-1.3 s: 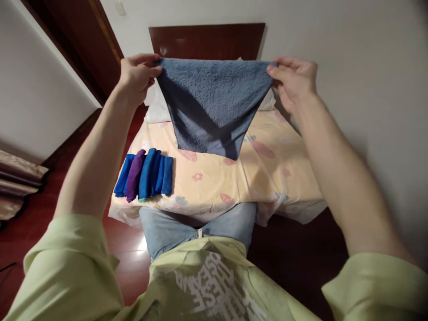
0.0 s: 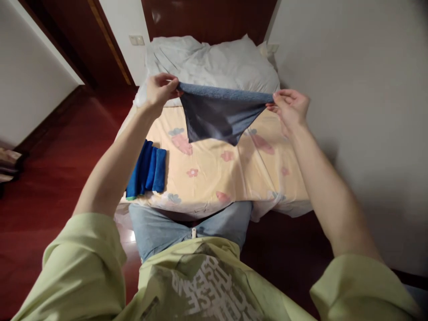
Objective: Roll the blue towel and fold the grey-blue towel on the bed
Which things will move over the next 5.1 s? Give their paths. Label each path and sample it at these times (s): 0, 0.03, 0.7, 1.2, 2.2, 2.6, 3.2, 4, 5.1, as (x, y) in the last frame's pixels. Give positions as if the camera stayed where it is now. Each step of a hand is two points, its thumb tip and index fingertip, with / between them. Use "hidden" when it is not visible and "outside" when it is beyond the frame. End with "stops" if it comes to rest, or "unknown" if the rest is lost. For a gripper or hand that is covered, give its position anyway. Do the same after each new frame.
grey-blue towel: (217, 112) (217, 114) (200, 177) (200, 182) (200, 179) (202, 167) (201, 165) (201, 169) (201, 170)
left hand: (179, 79)/(176, 84) (177, 80)/(173, 86) (181, 198)/(178, 197) (174, 207)/(173, 206) (182, 157)/(180, 157) (181, 140)/(179, 145) (195, 179)/(195, 170) (178, 193)/(183, 187) (175, 182)/(176, 183)
right hand: (270, 95)/(275, 97) (270, 97)/(274, 99) (229, 195)/(230, 195) (226, 205)/(228, 205) (216, 156)/(220, 159) (220, 142)/(221, 148) (207, 179)/(205, 170) (224, 193)/(218, 187) (228, 186)/(228, 191)

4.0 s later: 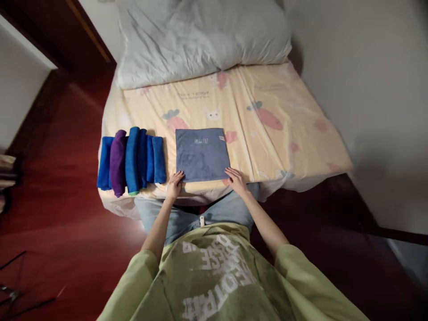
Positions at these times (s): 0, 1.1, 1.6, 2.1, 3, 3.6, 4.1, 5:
grey-blue towel: (202, 154) (202, 156) (203, 156) (202, 156) (201, 156) (203, 162) stops
left hand: (180, 183)/(185, 176) (176, 171)/(178, 172) (176, 173)/(176, 174) (177, 172)/(176, 174) (180, 179)/(184, 171) (176, 183)/(180, 180) (175, 178)/(175, 178) (180, 185)/(184, 179)
right hand: (230, 178)/(223, 172) (233, 170)/(233, 175) (231, 166)/(230, 171) (230, 167)/(231, 171) (227, 175)/(223, 169) (234, 182)/(228, 177) (231, 175)/(233, 179) (229, 183)/(225, 177)

